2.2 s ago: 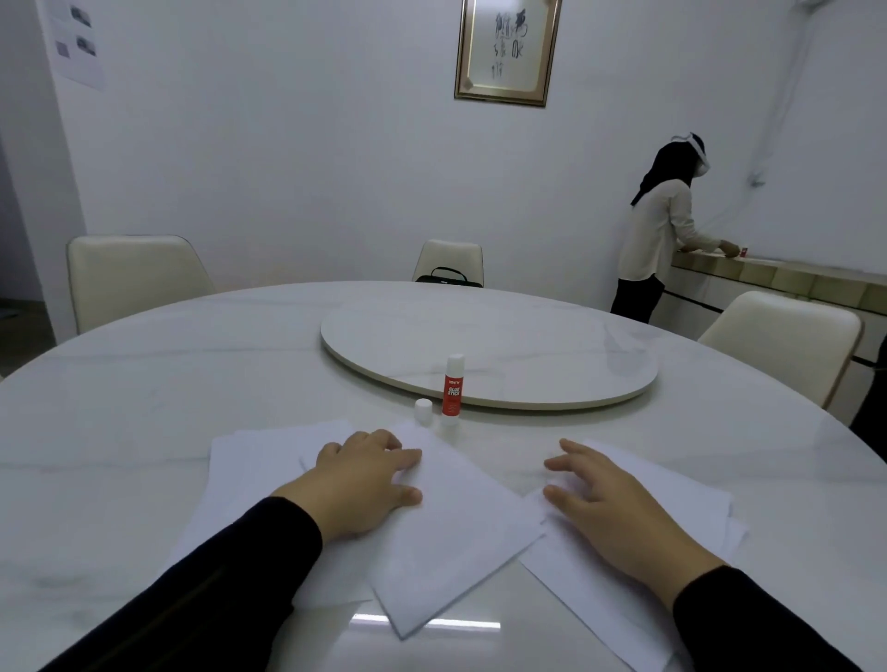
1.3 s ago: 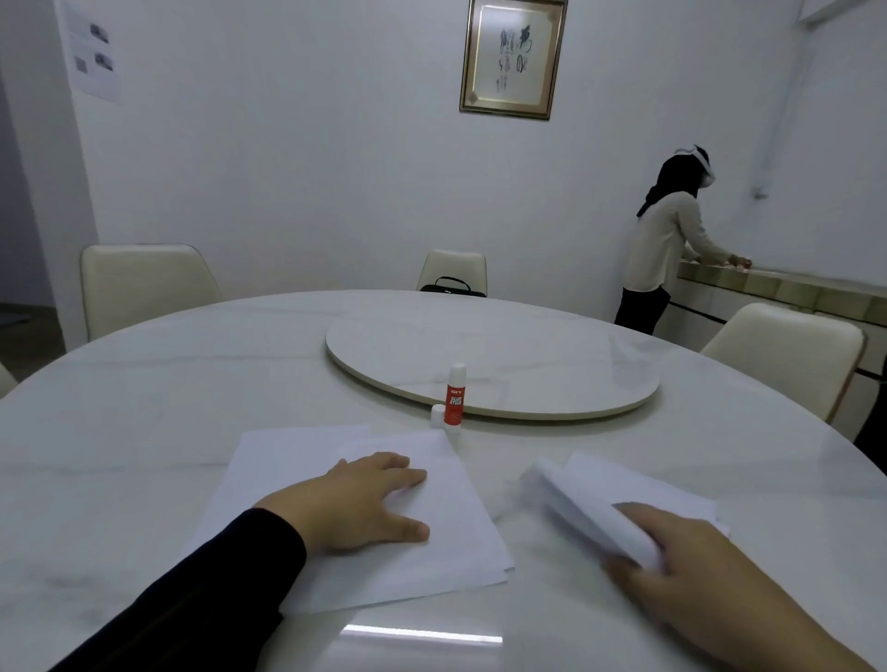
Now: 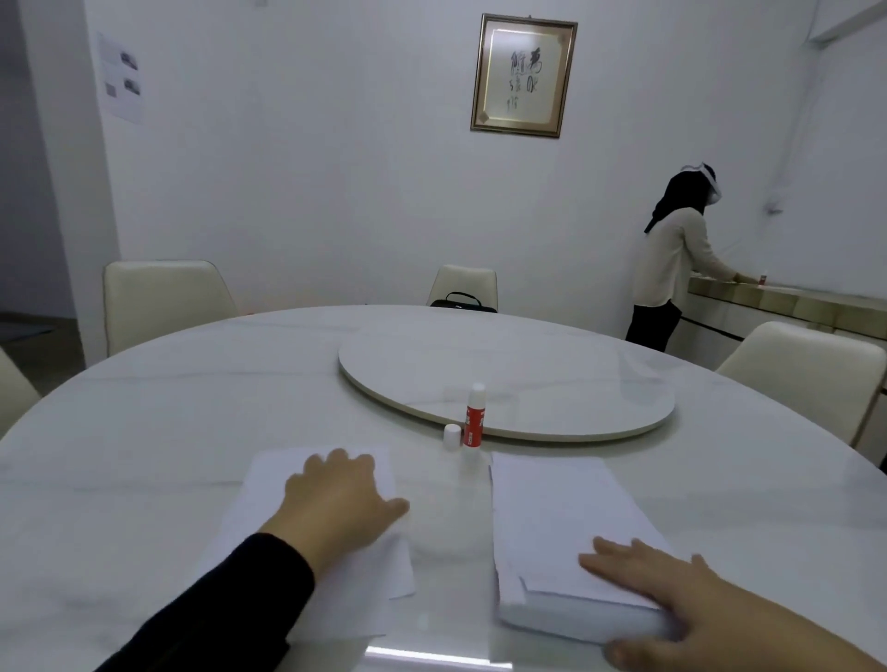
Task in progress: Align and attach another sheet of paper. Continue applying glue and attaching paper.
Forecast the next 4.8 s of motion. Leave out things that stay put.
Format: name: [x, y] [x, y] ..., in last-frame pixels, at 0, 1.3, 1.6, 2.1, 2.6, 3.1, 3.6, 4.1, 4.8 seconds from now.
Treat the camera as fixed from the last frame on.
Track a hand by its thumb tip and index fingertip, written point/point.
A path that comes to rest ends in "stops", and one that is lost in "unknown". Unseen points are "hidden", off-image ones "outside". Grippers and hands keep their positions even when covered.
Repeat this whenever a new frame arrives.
red and white glue stick: [475, 417] [475, 417] [475, 417] [475, 417] [487, 385] [455, 443] [414, 453] stops
white paper sheet: [319, 527] [455, 504] [473, 531] [451, 536] [427, 544] stops
left hand: [405, 497]/[371, 469] [431, 560]/[451, 484] [403, 550]/[425, 501] [414, 555]/[433, 495] [421, 558]/[427, 488] [417, 537]/[422, 485] [419, 541]/[412, 479] [420, 544]/[411, 483] [388, 489]/[415, 457]
right hand: [599, 654]/[570, 543] [535, 499]/[559, 468] [545, 552]/[582, 517] [473, 429]/[509, 419] [480, 390]/[478, 404] [456, 421]/[453, 427] [419, 446]/[412, 447] [426, 442]/[418, 442] [423, 451]/[413, 450]

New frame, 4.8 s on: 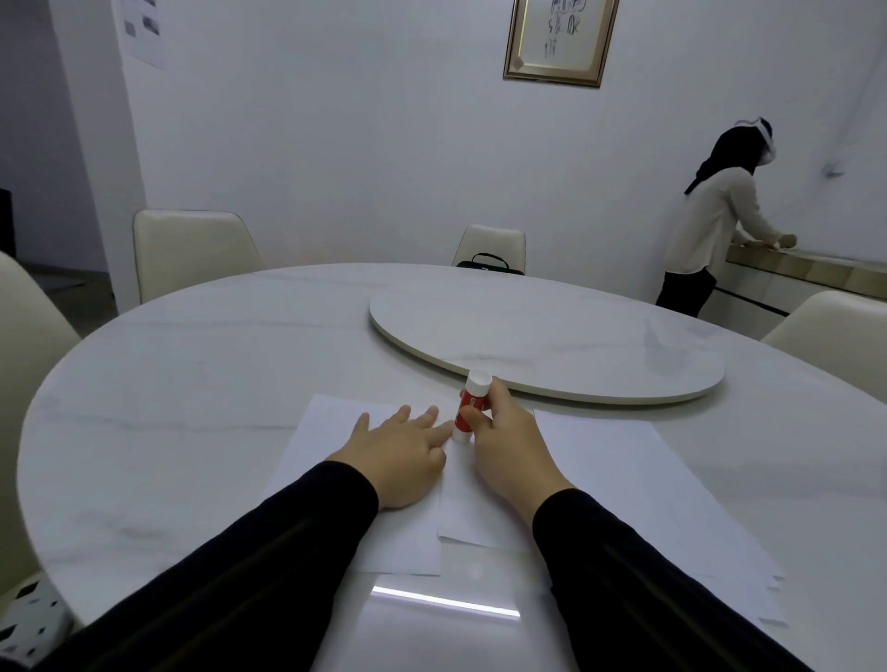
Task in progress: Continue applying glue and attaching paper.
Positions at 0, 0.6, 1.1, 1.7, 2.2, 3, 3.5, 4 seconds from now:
red and white glue stick: [471, 407] [472, 461] [477, 487] [492, 486] [617, 491] [704, 505] [730, 502] [661, 436]
left hand: [430, 442]/[456, 412] [434, 440]/[455, 416] [458, 461]/[456, 419] [466, 493]/[477, 445] [457, 491]/[471, 440] [579, 444]/[577, 396] [618, 514]/[616, 464] [616, 510]/[611, 460]
right hand: [468, 405]/[458, 404] [467, 455]/[455, 459] [460, 479]/[457, 473] [462, 491]/[467, 484] [585, 496]/[593, 492] [653, 505]/[660, 495] [681, 488]/[690, 491] [627, 438]/[634, 426]

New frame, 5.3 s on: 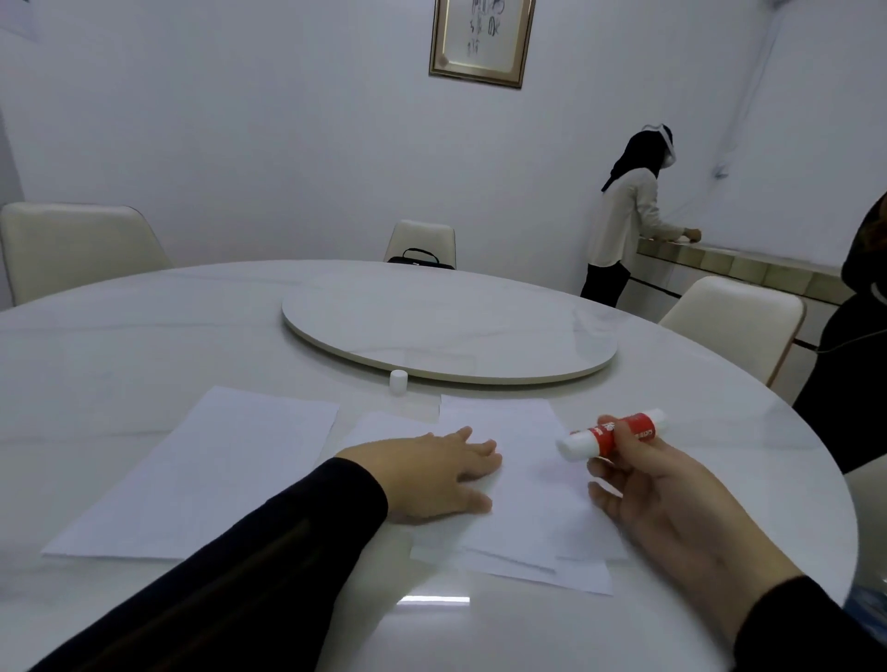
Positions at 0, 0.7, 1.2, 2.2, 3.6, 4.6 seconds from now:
red and white glue stick: [613, 435] [552, 415] [458, 379] [458, 417] [533, 514] [420, 342]
white paper sheet: [450, 488] [401, 494] [404, 493] [404, 493] [411, 490] [369, 513]
left hand: [488, 497]/[509, 454] [405, 480]/[436, 433] [442, 463]/[439, 416] [442, 464]/[439, 419] [441, 456]/[424, 416] [390, 454]/[368, 444]
right hand: [612, 431]/[593, 425] [549, 406]/[540, 408] [449, 383]/[456, 375] [454, 425]/[457, 417] [570, 564]/[532, 492] [419, 362]/[431, 350]

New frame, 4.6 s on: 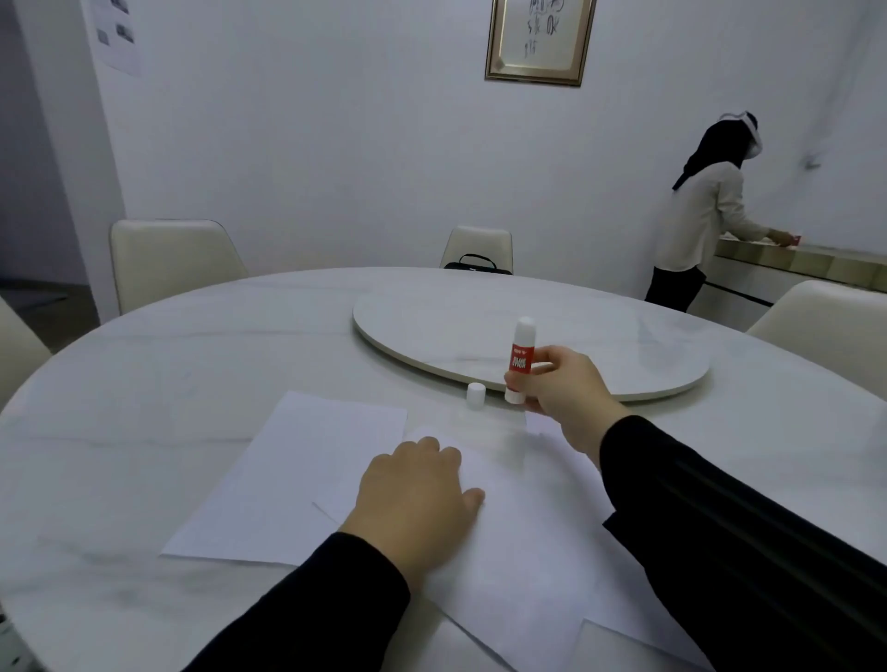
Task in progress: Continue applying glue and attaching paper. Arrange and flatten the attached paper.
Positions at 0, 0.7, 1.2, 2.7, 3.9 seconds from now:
white paper sheet: [589, 499] [589, 499] [709, 552] [727, 482] [526, 474]
white paper sheet: [464, 540] [468, 526] [488, 527] stops
left hand: [479, 476]/[452, 461] [466, 462]/[436, 454] [476, 470]/[444, 445] [485, 470]/[450, 454] [376, 393]/[377, 397]
right hand: [502, 376]/[514, 364] [561, 429]/[580, 408] [617, 479]/[623, 419] [761, 463]/[789, 486] [579, 415]/[577, 423]

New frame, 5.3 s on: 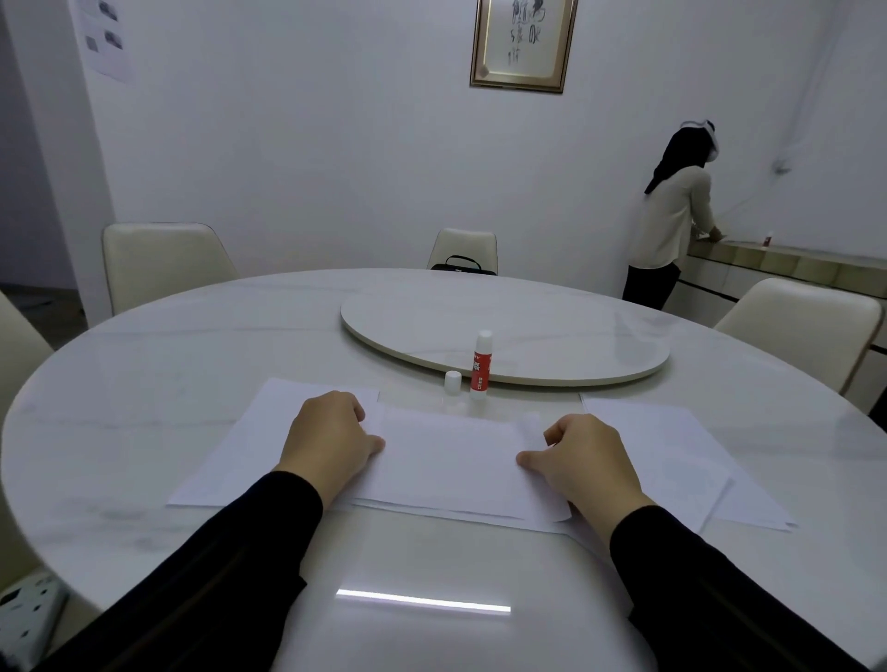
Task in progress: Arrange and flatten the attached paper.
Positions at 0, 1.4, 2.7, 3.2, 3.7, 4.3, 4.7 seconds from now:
left hand: [377, 434]/[359, 414] [377, 418]/[379, 413] [381, 430]/[381, 413] [377, 425]/[379, 413] [379, 422]/[371, 392] [381, 428]/[384, 413] [383, 438]/[383, 420]
right hand: [522, 456]/[542, 450] [518, 458]/[552, 427] [546, 438]/[549, 437] [546, 439]/[550, 437] [547, 436]/[545, 432] [549, 440]/[547, 437] [556, 443]/[549, 443]

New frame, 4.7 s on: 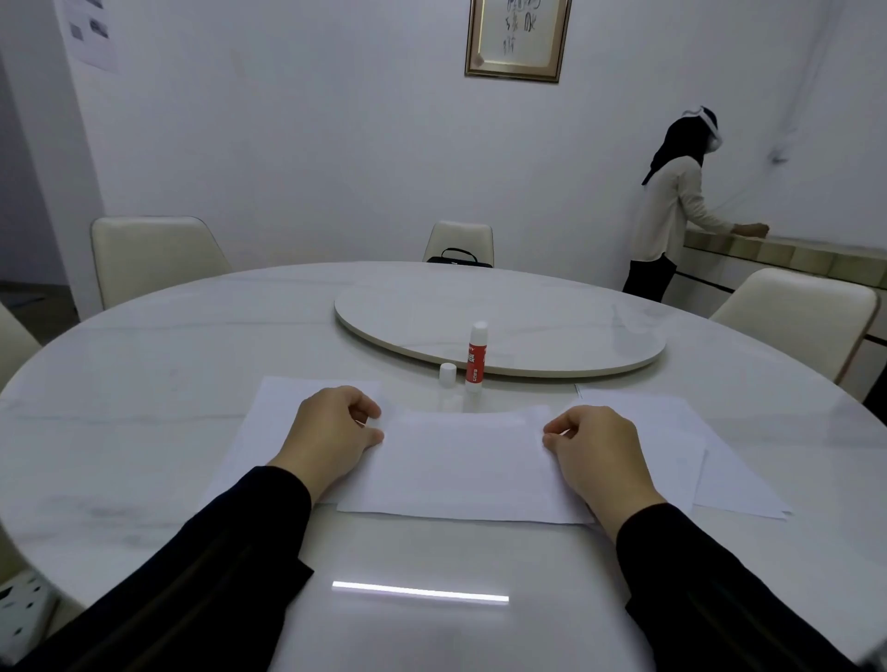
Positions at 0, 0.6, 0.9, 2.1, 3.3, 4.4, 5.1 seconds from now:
white paper sheet: [463, 464] [461, 459] [463, 469] [463, 469] [476, 471] [709, 384] [642, 447]
white paper sheet: [665, 464] [665, 464] [665, 464] [665, 464] [665, 464] [639, 487] [439, 403]
left hand: [377, 431]/[377, 413] [467, 440]/[457, 388] [470, 479]/[458, 411] [424, 496]/[430, 417] [424, 501]/[434, 416] [636, 555]/[613, 466] [389, 418]/[426, 372]
right hand: [551, 435]/[545, 435] [449, 478]/[451, 388] [456, 496]/[455, 410] [514, 506]/[511, 420] [457, 410]/[484, 422] [746, 416]/[743, 423] [691, 449]/[705, 469]

